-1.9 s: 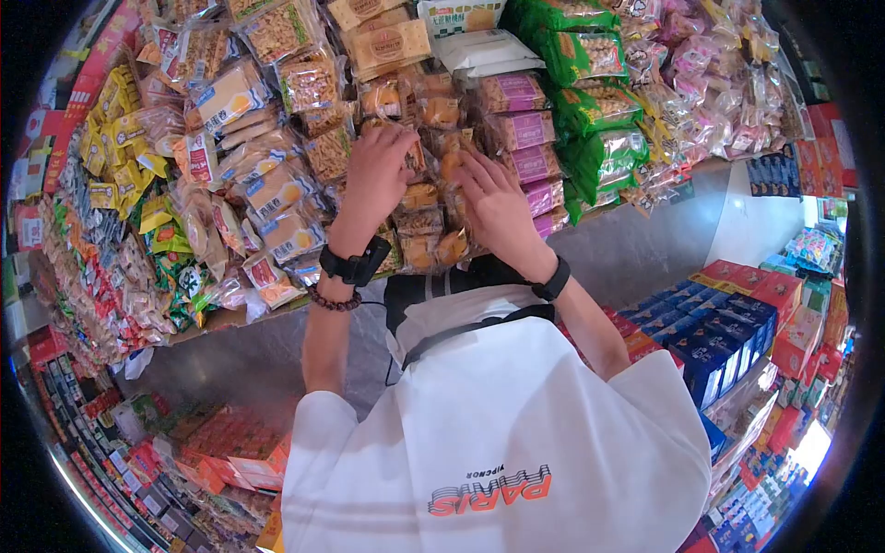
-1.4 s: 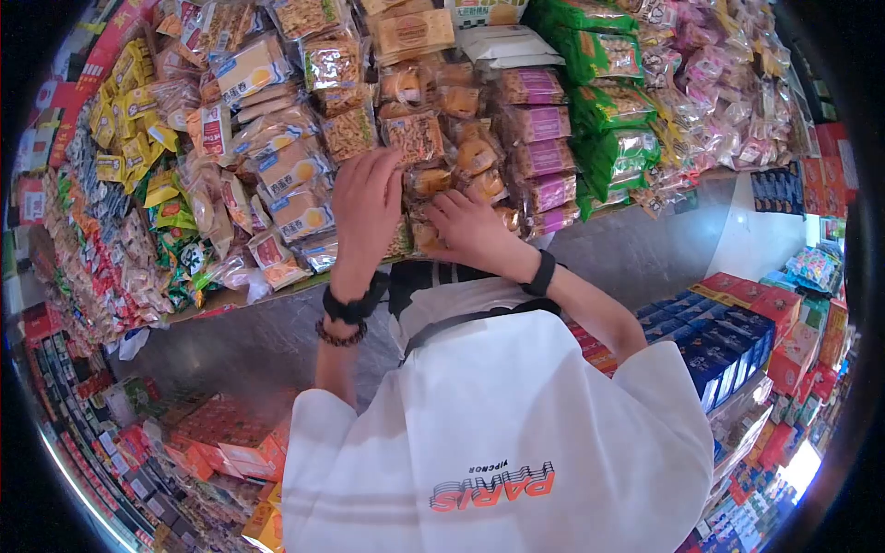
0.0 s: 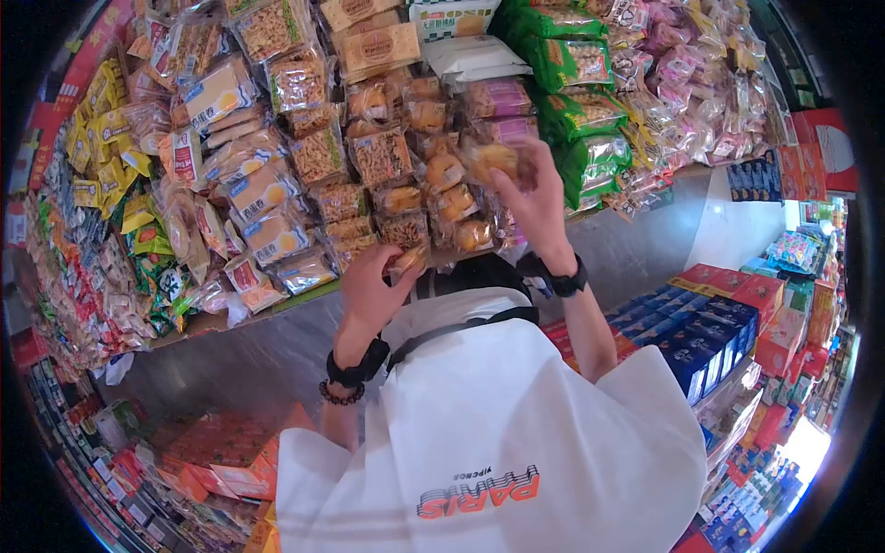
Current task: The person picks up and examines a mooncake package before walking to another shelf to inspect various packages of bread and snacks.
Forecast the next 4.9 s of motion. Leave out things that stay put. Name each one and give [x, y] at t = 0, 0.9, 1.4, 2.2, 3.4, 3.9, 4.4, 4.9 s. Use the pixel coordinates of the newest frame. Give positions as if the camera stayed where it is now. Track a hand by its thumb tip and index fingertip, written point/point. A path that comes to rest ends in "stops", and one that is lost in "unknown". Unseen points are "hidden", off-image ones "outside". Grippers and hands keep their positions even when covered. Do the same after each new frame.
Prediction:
clear-wrapped golden mooncake: [495, 162] [461, 144] [451, 145] [451, 145] [451, 145] [450, 155] [453, 146] [453, 146]
clear-wrapped golden mooncake: [407, 261] [434, 124] [432, 118] [429, 113] [430, 103] stops
left hand: [415, 269]/[399, 253] [454, 149]/[429, 129] [314, 235]/[310, 233] [376, 221]/[370, 217] [350, 97]/[342, 91] [435, 130]/[430, 122] [343, 198]/[348, 195] [334, 247]/[337, 242]
right hand: [492, 174]/[508, 141] [497, 184]/[496, 160] [426, 204]/[419, 189] [445, 114]/[449, 91] [391, 195]/[385, 169] [482, 142]/[484, 124] [438, 210]/[438, 178] [408, 204]/[394, 186]

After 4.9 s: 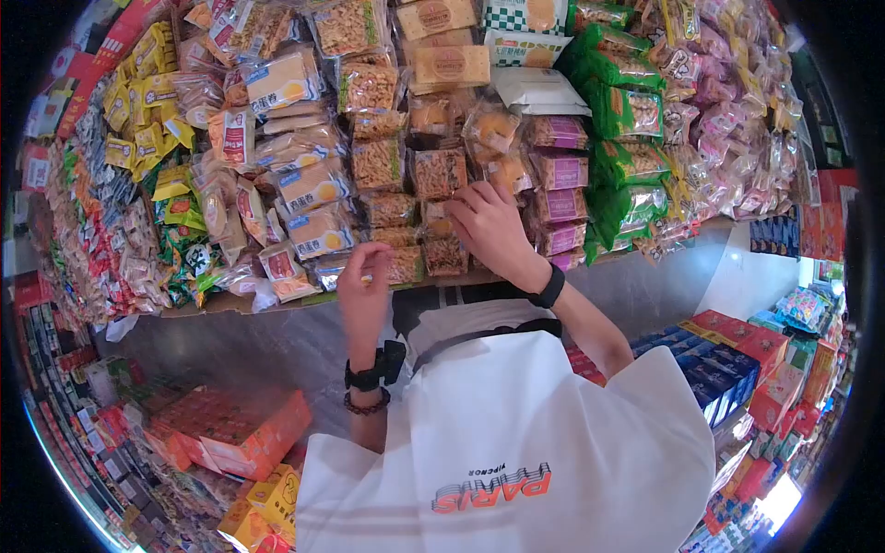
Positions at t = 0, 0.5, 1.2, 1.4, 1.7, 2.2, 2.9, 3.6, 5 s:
left hand: [382, 254]/[385, 250] [424, 256]/[425, 250] [449, 257]/[447, 231] [425, 268]/[424, 259] [416, 277]/[416, 268] [315, 299]/[311, 289] [286, 291]/[280, 268] [281, 193]/[255, 161] [231, 153]/[214, 144]
right hand: [458, 223]/[449, 204] [447, 206]/[422, 177] [455, 193]/[437, 171] [473, 241]/[457, 225] [464, 245]/[452, 226] [427, 256]/[418, 241] [330, 233]/[351, 214] [289, 158]/[295, 117] [337, 219]/[339, 187]

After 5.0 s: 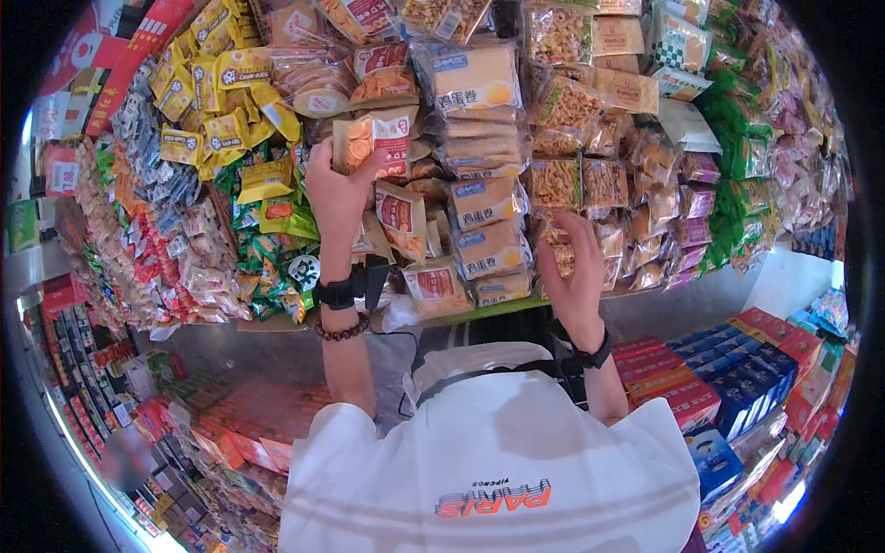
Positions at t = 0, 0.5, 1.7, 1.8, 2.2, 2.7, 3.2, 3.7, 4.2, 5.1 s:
tan chip bag with red label: [373, 144] [300, 236] [332, 279] [338, 271] [379, 224] [403, 199] [408, 210] stops
tan chip bag with red label: [401, 218] [401, 218] [427, 268] [424, 266] [418, 276] stops
tan chip bag with red label: [367, 255] [367, 255] [367, 255] [367, 255] [367, 255] [367, 255] [367, 255] [367, 255] [361, 246] [411, 289]
clear pack of round crackers: [340, 221] [340, 221] [340, 221] [340, 221] [340, 221] [340, 221] [340, 221] [344, 219] [329, 224] [362, 245]
left hand: [383, 153]/[348, 139] [291, 255]/[280, 235] [299, 285]/[308, 266] [309, 282]/[314, 261] [348, 247]/[360, 224] [408, 252]/[400, 226] [332, 293]/[332, 281] [329, 225]/[324, 227] [325, 243]/[318, 226] [351, 253]/[334, 231]
right hand: [545, 245]/[556, 213] [445, 255]/[454, 224] [444, 284]/[461, 287] [437, 287]/[460, 287] [379, 248]/[403, 221] [412, 214]/[425, 184] [435, 301]/[438, 296] [395, 318]/[396, 308] [368, 271]/[359, 263] [445, 305]/[444, 306]

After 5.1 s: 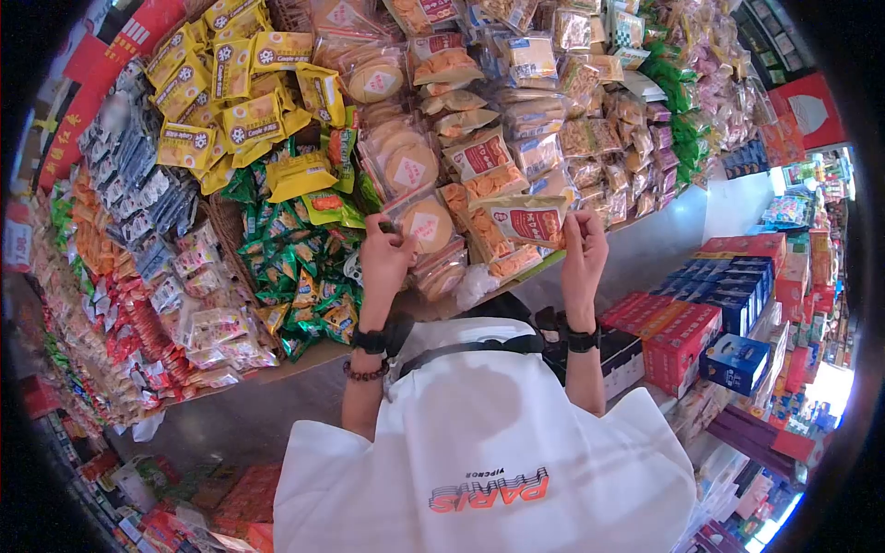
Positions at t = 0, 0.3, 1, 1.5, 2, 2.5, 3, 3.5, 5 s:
tan chip bag with red label: [526, 221] [529, 214] [478, 219] [487, 210] [475, 126] stops
clear pack of round crackers: [423, 225] [423, 225] hidden hidden hidden [439, 218] [424, 223] [414, 229] [410, 213]
left hand: [413, 236]/[386, 220] [405, 239]/[378, 228] [479, 222]/[468, 206] [479, 222]/[470, 199] [466, 141]/[450, 119] [405, 149]/[396, 136] [402, 253]/[398, 239] [403, 237]/[388, 212] [373, 86]/[362, 56]
right hand: [569, 215]/[564, 221] [572, 208]/[565, 215] [508, 206]/[505, 195] [519, 207]/[517, 182] [556, 187]/[550, 179] [549, 201]/[545, 201] [465, 252]/[455, 230] [430, 260]/[426, 222] [472, 265]/[462, 246]

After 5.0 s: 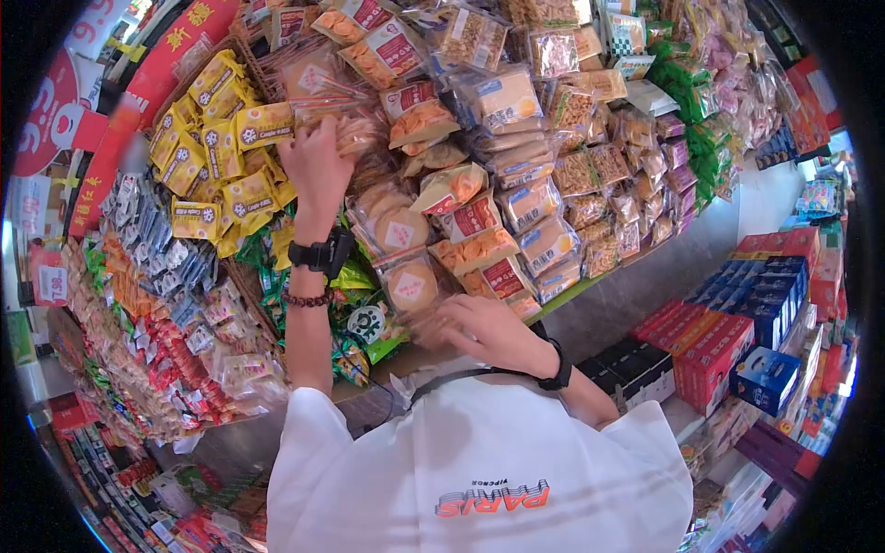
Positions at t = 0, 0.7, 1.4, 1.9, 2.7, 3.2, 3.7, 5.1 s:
clear pack of round crackers: [351, 134] [381, 251] [418, 299] [420, 298] [427, 296] stops
green snack packet with white round logo: [369, 328] [369, 328] [369, 328] [369, 328] [365, 328] [338, 369] [385, 381] [304, 417]
left hand: [351, 154]/[333, 127] [385, 287]/[353, 249] [351, 304]/[339, 272] [306, 384]/[297, 369] [375, 340]/[346, 327] [344, 375]/[318, 357] [378, 379]/[373, 362] [322, 431]/[306, 384]
right hand: [450, 335]/[443, 314] [472, 321]/[468, 309] [434, 323]/[418, 307] [432, 326]/[425, 307] [421, 383]/[417, 374] [403, 377]/[393, 358] [397, 363]/[395, 361] [331, 421]/[333, 394]

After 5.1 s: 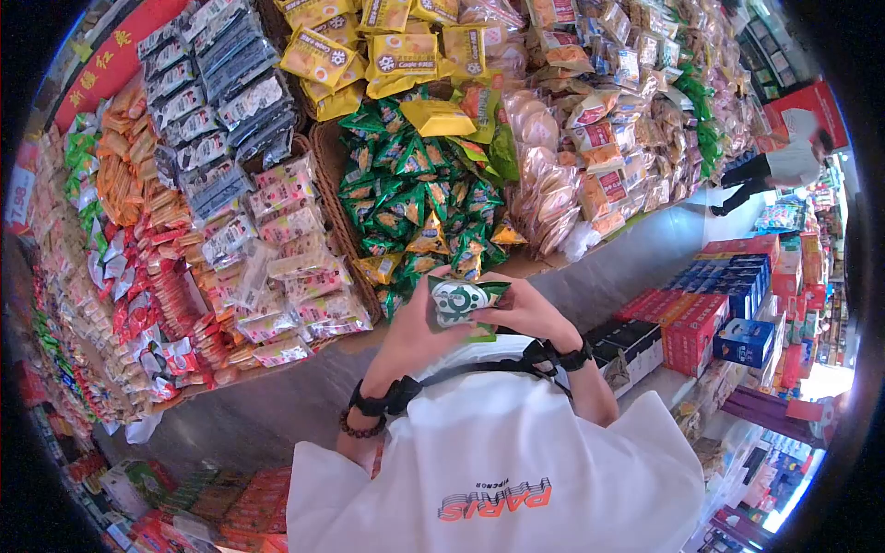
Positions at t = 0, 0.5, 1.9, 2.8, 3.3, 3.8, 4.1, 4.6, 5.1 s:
green snack packet with white round logo: [462, 304] [422, 319] hidden hidden hidden [374, 206] [374, 206] [374, 206] hidden
yellow Casple snack packet: [437, 118] [437, 118] [437, 118] [451, 118] [487, 145] [510, 138] [507, 144] [491, 140] [473, 132]
yellow Casple snack packet: [317, 58] [317, 58] [317, 58] [317, 58] [317, 58] [331, 56] [331, 49] [330, 30] [331, 15]
left hand: [474, 329]/[446, 269] [428, 334]/[414, 311] [411, 236]/[384, 196] [431, 125]/[445, 99] [490, 140]/[479, 119] [322, 69]/[345, 34] [327, 67]/[332, 26] [335, 56]/[323, 28] [474, 151]/[467, 94]
right hand: [474, 320]/[467, 289] [441, 341]/[440, 314] [482, 161]/[479, 150] [502, 201]/[503, 179] [522, 152]/[512, 118] [530, 125]/[521, 109] [523, 132]/[515, 118] [508, 126]/[500, 114] [482, 123]/[469, 104]

